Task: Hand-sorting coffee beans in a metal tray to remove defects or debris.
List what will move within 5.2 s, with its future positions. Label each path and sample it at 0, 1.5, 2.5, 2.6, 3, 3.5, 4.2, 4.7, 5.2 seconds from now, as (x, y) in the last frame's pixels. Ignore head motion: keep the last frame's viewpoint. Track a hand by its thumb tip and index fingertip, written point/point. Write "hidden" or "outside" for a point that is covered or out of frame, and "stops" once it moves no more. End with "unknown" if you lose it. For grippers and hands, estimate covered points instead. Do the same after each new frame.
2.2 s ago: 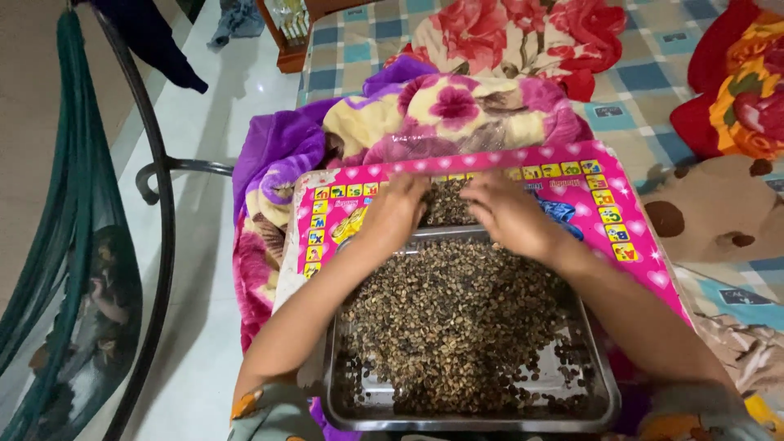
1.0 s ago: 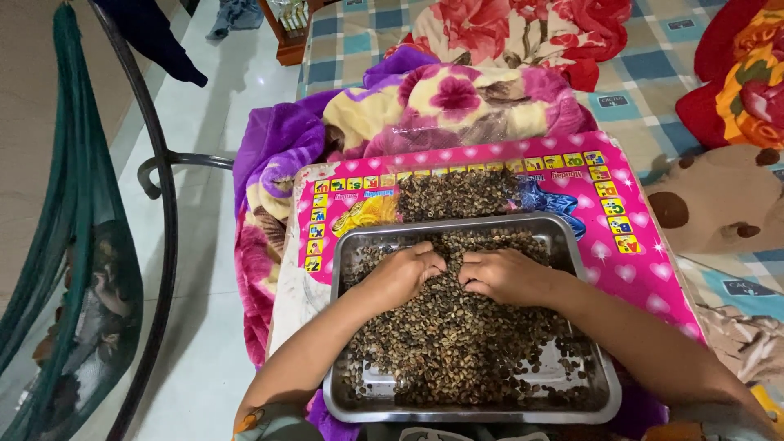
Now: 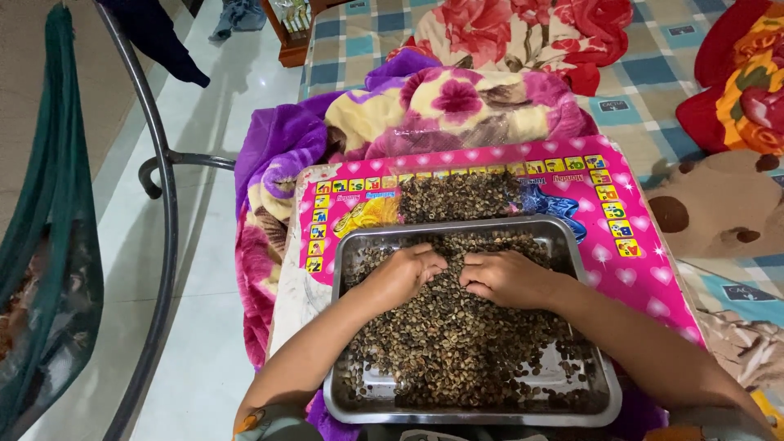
coffee beans: (451, 326) (466, 323) (460, 331) (463, 329) (476, 317) (469, 317) (463, 325) (467, 315) (460, 326)
left hand: (439, 271)/(443, 269) (441, 265)/(443, 267) (432, 281)/(435, 270) (436, 274)/(438, 271) (426, 274)/(449, 279) (428, 267)/(450, 270) (433, 268)/(447, 269) (454, 191)/(474, 189) (452, 261)/(455, 256)
right hand: (471, 285)/(475, 287) (488, 206)/(462, 207) (467, 275)/(468, 275) (472, 274)/(469, 273) (517, 208)/(508, 187) (501, 222)/(493, 212) (484, 280)/(475, 274) (483, 286)/(478, 286) (480, 265)/(472, 257)

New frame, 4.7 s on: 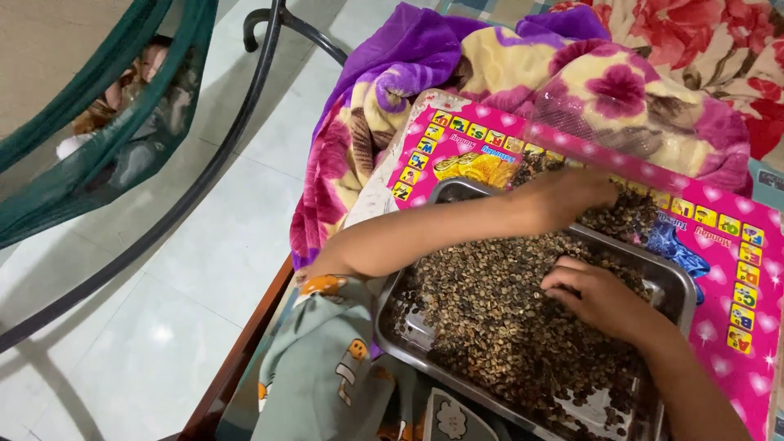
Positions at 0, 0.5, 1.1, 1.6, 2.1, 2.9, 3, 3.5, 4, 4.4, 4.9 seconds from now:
coffee beans: (521, 316) (513, 324) (513, 319) (513, 324) (508, 321) (496, 321) (494, 323) (508, 324) (509, 324) (508, 324) (498, 330)
left hand: (576, 193)/(600, 200) (536, 260)/(542, 256) (531, 264)/(520, 260) (530, 237)/(521, 237) (530, 231)/(514, 239) (478, 249)/(474, 240) (480, 248)/(476, 241) (499, 247)/(497, 253) (492, 251)/(494, 256) (503, 283)/(497, 266) (500, 264)/(496, 267)
right hand: (552, 297)/(544, 294) (559, 276)/(555, 265) (572, 254)/(561, 245) (554, 256)/(548, 252) (552, 251)/(551, 256) (530, 253)/(514, 243) (507, 261)/(500, 248) (523, 268)/(522, 266) (539, 274)/(538, 267) (544, 278)/(543, 276) (536, 280)/(541, 280)

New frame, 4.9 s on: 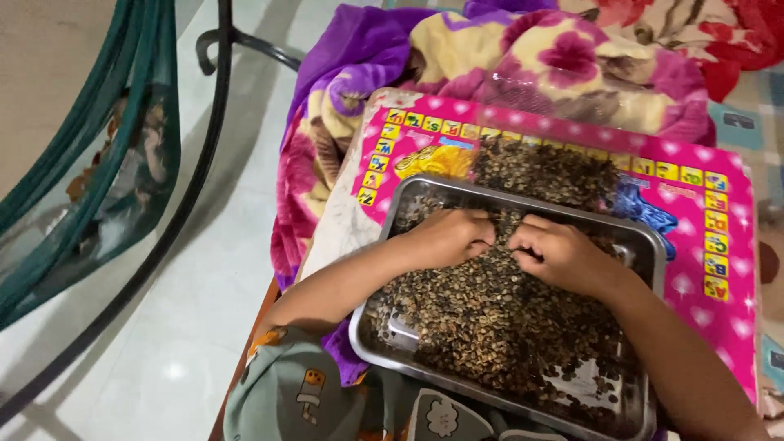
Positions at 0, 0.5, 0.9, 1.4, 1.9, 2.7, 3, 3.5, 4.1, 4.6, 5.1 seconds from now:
coffee beans: (490, 309) (493, 308) (491, 305) (499, 299) (496, 306) (499, 310) (501, 298) (493, 300) (492, 302) (489, 302) (508, 305)
left hand: (482, 244)/(479, 247) (482, 243)/(484, 244) (480, 237)/(480, 242) (517, 179)/(537, 159) (489, 266)/(489, 248) (503, 261)/(498, 258) (518, 186)/(517, 190) (479, 208)/(481, 216) (482, 219)/(485, 213) (484, 214)/(485, 214) (494, 225)/(511, 222)
right hand: (519, 254)/(524, 253) (510, 258)/(518, 258) (516, 242)/(519, 243) (552, 203)/(548, 190) (517, 251)/(520, 251) (566, 189)/(570, 157) (558, 199)/(540, 198) (524, 232)/(517, 221) (505, 232)/(505, 223) (512, 224)/(512, 218) (587, 189)/(588, 160)

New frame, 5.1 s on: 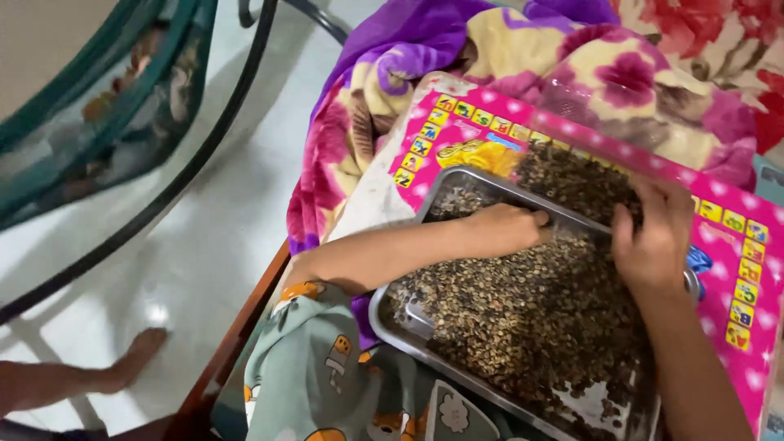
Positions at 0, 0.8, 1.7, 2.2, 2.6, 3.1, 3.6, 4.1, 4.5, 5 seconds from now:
coffee beans: (521, 312) (509, 307) (503, 313) (505, 313) (498, 311) (504, 313) (511, 314) (505, 320) (519, 319) (514, 318)
left hand: (518, 231)/(536, 230) (536, 231)/(530, 233) (531, 226)/(538, 225) (526, 207)/(535, 199) (502, 222)/(496, 227) (514, 233)/(507, 230) (513, 254)/(507, 249) (514, 243)/(508, 244) (532, 236)/(527, 240) (532, 231)/(532, 233)
right hand: (623, 209)/(632, 180) (541, 248)/(538, 243) (560, 224)/(554, 215) (573, 225)/(562, 216) (531, 247)/(528, 248) (536, 244)/(534, 244) (553, 246)/(543, 240) (536, 270)/(538, 271) (590, 215)/(593, 192) (553, 240)/(550, 238)

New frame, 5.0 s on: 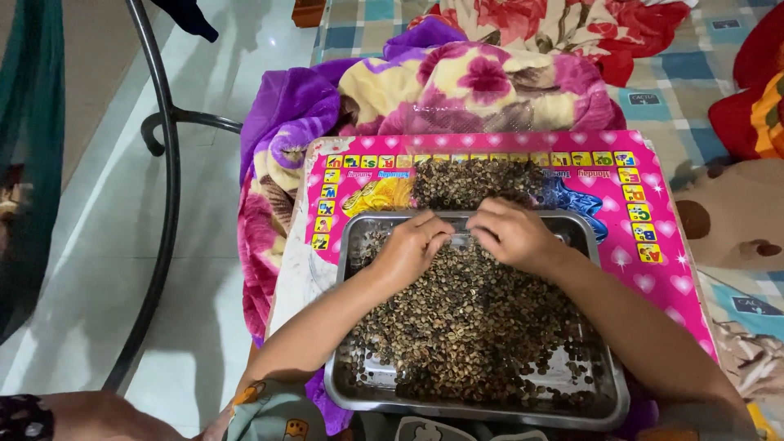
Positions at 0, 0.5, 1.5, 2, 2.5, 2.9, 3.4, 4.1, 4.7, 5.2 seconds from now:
left hand: (450, 234)/(452, 236) (449, 239)/(451, 237) (445, 233)/(450, 231) (441, 204)/(460, 200) (425, 259)/(435, 256) (442, 262)/(432, 271) (454, 261)/(458, 256) (452, 290)/(456, 268) (444, 272)/(444, 274) (450, 298)/(452, 280)
right hand: (476, 234)/(474, 232) (469, 268)/(473, 267) (493, 214)/(483, 209) (474, 243)/(477, 240) (474, 253)/(472, 255) (479, 261)/(478, 257) (470, 250)/(475, 256) (504, 198)/(499, 176) (472, 255)/(469, 255) (475, 281)/(471, 277)

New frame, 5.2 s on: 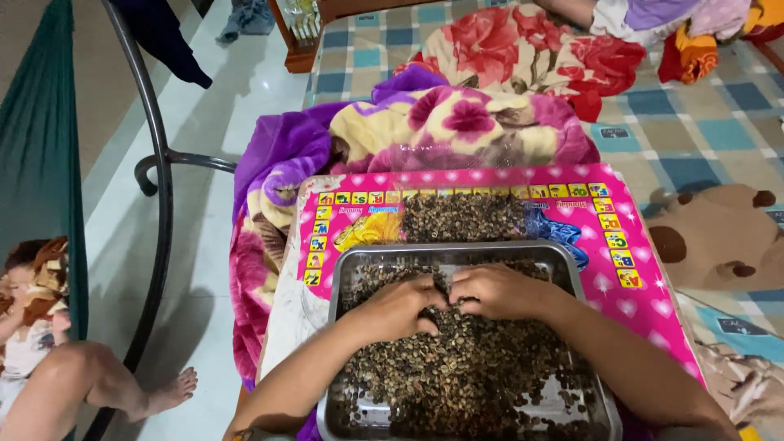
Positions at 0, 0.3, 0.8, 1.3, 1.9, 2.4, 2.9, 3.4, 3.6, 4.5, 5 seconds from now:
left hand: (436, 329)/(438, 310) (434, 309)/(431, 310) (435, 307)/(434, 308) (434, 305)/(433, 306) (439, 288)/(442, 290) (457, 240)/(460, 229) (444, 306)/(439, 297) (440, 289)/(441, 299) (430, 287)/(444, 294) (436, 301)/(430, 305) (432, 318)/(428, 315)
right hand: (460, 310)/(456, 306) (455, 293)/(450, 294) (481, 237)/(466, 222) (476, 245)/(472, 228) (462, 301)/(458, 289) (470, 288)/(459, 279) (492, 234)/(481, 220) (493, 240)/(486, 224) (476, 275)/(466, 260) (461, 274)/(455, 274) (455, 298)/(451, 288)

